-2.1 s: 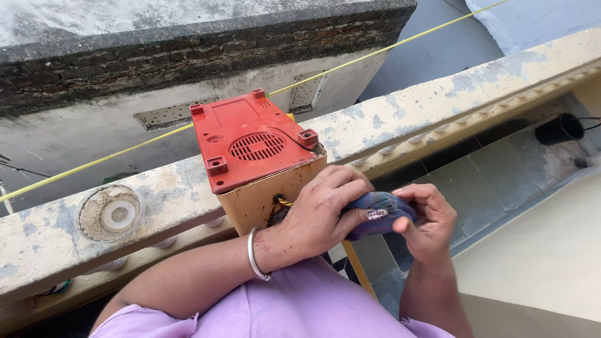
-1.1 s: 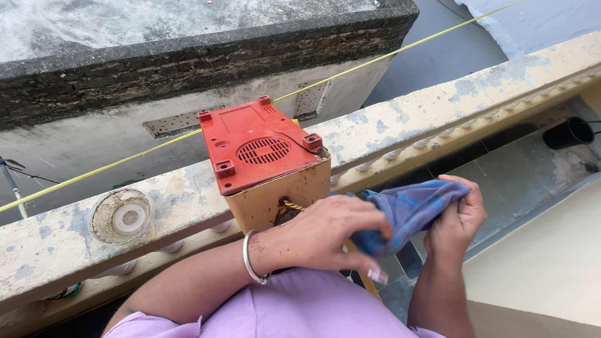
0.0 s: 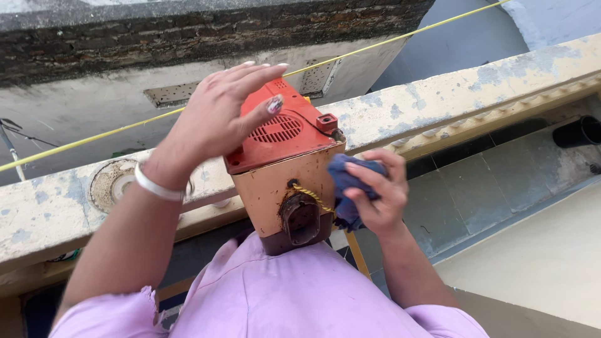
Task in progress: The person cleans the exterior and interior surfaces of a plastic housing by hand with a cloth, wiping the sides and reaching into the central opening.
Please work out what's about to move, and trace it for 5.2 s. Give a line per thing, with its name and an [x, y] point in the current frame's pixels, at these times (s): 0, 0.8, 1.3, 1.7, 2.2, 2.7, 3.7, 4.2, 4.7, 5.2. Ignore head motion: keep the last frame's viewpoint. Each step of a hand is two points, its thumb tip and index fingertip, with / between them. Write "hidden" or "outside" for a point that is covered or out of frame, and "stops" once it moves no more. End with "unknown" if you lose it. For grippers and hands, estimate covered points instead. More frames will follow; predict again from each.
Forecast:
beige plastic appliance housing with red base: [282, 164] [281, 157] [275, 158] [277, 158] [275, 154] stops
blue-purple cloth: [353, 186] [329, 178] [317, 176] [336, 193] [334, 169] [325, 164] [349, 166] stops
left hand: [280, 105]/[282, 65] [286, 139]/[295, 104] [284, 139]/[293, 105] [285, 141]/[294, 106] [285, 144]/[294, 107] [286, 146]/[295, 106] [287, 144]/[295, 107] [288, 144]/[295, 108] [297, 164]/[286, 142] [298, 166]/[283, 153]
right hand: [344, 186]/[354, 164] [323, 183]/[328, 177] [310, 177]/[311, 171] [325, 194]/[336, 189] [319, 162]/[323, 156] [314, 165]/[314, 161] [329, 160]/[339, 144] [336, 160]/[340, 147] [329, 161]/[339, 145] [326, 163]/[339, 146]

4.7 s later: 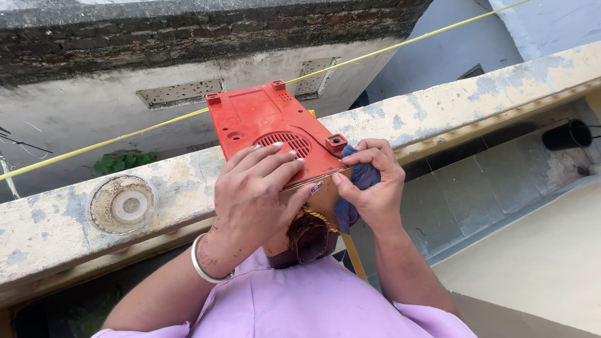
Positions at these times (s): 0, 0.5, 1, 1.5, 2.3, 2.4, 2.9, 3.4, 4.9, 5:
blue-purple cloth: [356, 183] [356, 185] [355, 186] [389, 206] [373, 247] [372, 246] [368, 235] [374, 219] [336, 209] [339, 218]
left hand: [309, 186]/[298, 163] [309, 187]/[294, 174] [309, 186]/[293, 170] [365, 233]/[378, 216] [381, 237]/[393, 227] [379, 238]/[389, 228] [382, 222]/[383, 213] [255, 201]/[256, 207] [271, 190]/[264, 181] [272, 193]/[266, 181]
right hand: [338, 178]/[348, 163] [335, 181]/[348, 164] [352, 171]/[351, 158] [410, 218]/[396, 179] [377, 230]/[376, 200] [378, 235]/[376, 201] [378, 222]/[380, 195] [385, 205]/[413, 174] [325, 209]/[324, 200] [332, 214]/[328, 208]

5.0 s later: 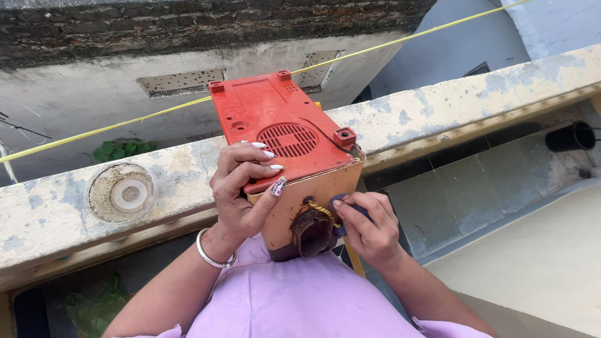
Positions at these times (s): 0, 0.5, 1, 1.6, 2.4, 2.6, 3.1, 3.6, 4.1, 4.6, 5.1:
beige plastic appliance housing with red base: [291, 165] [290, 164] [290, 168] [289, 169] [290, 177] [292, 177] [285, 177] stops
blue-purple cloth: [346, 210] [339, 208] [339, 213] [338, 210] [359, 246] [309, 236] [301, 235] [316, 243] [294, 242] [293, 251] [292, 252]
left hand: [281, 184]/[275, 172] [280, 180]/[275, 172] [279, 180]/[274, 170] [279, 179]/[274, 172] [281, 203]/[267, 164] [282, 195]/[271, 168] stops
right hand: [339, 207]/[335, 200] [333, 200]/[334, 195] [334, 198]/[333, 191] [327, 197]/[325, 190] [354, 229]/[363, 214] [306, 226]/[311, 213] [291, 226]/[291, 214] [283, 233]/[285, 225] [295, 214]/[299, 207] [281, 222]/[284, 216] [280, 221]/[285, 216]

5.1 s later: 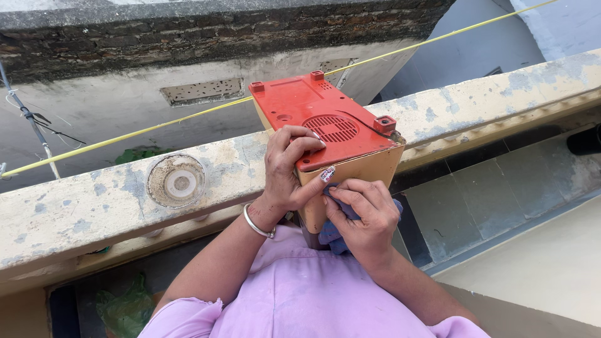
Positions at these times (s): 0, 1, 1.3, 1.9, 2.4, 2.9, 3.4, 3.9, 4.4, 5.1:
beige plastic appliance housing with red base: [332, 155] [330, 154] [329, 157] [326, 156] [342, 164] [348, 187] [336, 179] [331, 167] [329, 165] [315, 140]
blue-purple cloth: [340, 223] [386, 213] [334, 222] [369, 240] [354, 232] [371, 247] [377, 230] [373, 206] [386, 214] [364, 197]
left hand: [328, 173]/[319, 146] [326, 175]/[318, 147] [324, 176]/[315, 147] [322, 173]/[315, 145] [335, 202]/[344, 166] [333, 218]/[334, 185] [321, 167]/[315, 152] [302, 106]/[301, 96] [304, 110]/[299, 100] [316, 104]/[308, 96]
right hand: [326, 196]/[333, 190] [326, 213]/[324, 205] [339, 196]/[341, 191] [412, 214]/[406, 207] [372, 198]/[382, 189] [397, 204]/[405, 184] [367, 188]/[360, 169] [364, 144]/[354, 141] [402, 188]/[401, 173] [321, 159]/[325, 142]

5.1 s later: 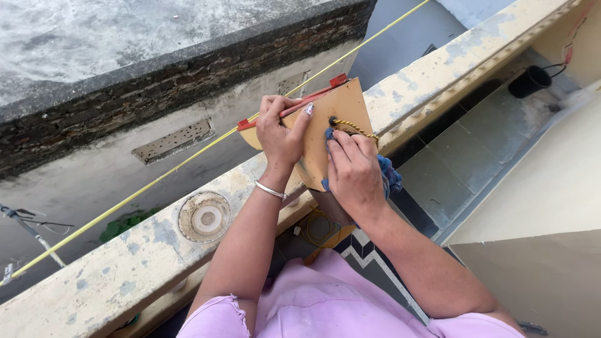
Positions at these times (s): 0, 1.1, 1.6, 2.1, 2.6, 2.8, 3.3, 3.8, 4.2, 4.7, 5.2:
beige plastic appliance housing with red base: [319, 141] [317, 143] [317, 147] [326, 148] [345, 152] [345, 154] [339, 151] [337, 156] stops
blue-purple cloth: [383, 174] [345, 194] [345, 192] [374, 192] [396, 191] [401, 208] [353, 198] [357, 205] [290, 219] [296, 221] [282, 204]
left hand: [309, 109]/[299, 105] [309, 111]/[298, 107] [310, 111]/[300, 107] [302, 107]/[292, 104] [310, 105]/[300, 99] [308, 109]/[299, 95] [282, 143]/[268, 113] [327, 178]/[310, 168] [334, 157]/[329, 143] [327, 158]/[324, 152] [327, 147]/[326, 142]
right hand: [331, 155]/[330, 138] [331, 141]/[336, 135] [332, 134]/[341, 125] [390, 139]/[381, 135] [415, 148]/[389, 139] [405, 172]/[383, 177] [329, 141]/[319, 133] [334, 105]/[319, 80] [330, 106]/[318, 91] [328, 109]/[318, 90] [328, 112]/[316, 90]

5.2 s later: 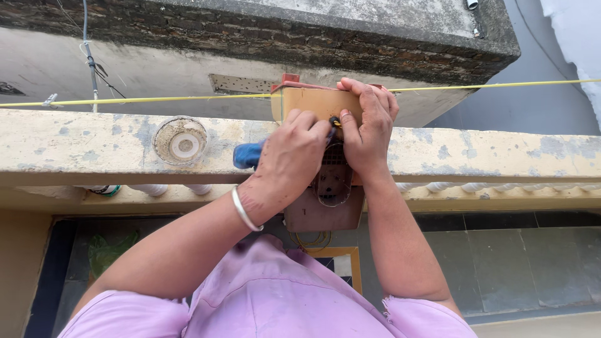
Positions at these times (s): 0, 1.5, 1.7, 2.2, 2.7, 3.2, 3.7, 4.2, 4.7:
blue-purple cloth: [249, 158] [251, 165] [252, 160] [250, 175] [253, 162] [252, 161] [250, 167] [253, 172] [251, 207]
left hand: [320, 139]/[322, 134] [320, 145]/[313, 139] [327, 141]/[324, 136] [318, 156]/[314, 147] [327, 144]/[321, 135] [329, 144]/[325, 138] [315, 171]/[311, 165] [318, 158]/[318, 149] [310, 170]/[306, 165]
right hand: [344, 112]/[344, 83] [345, 118]/[344, 88] [346, 116]/[345, 86] [350, 119]/[347, 90] [349, 121]/[347, 91] [351, 120]/[347, 91] [351, 120]/[347, 90] [350, 120]/[347, 89] [348, 124]/[341, 94]

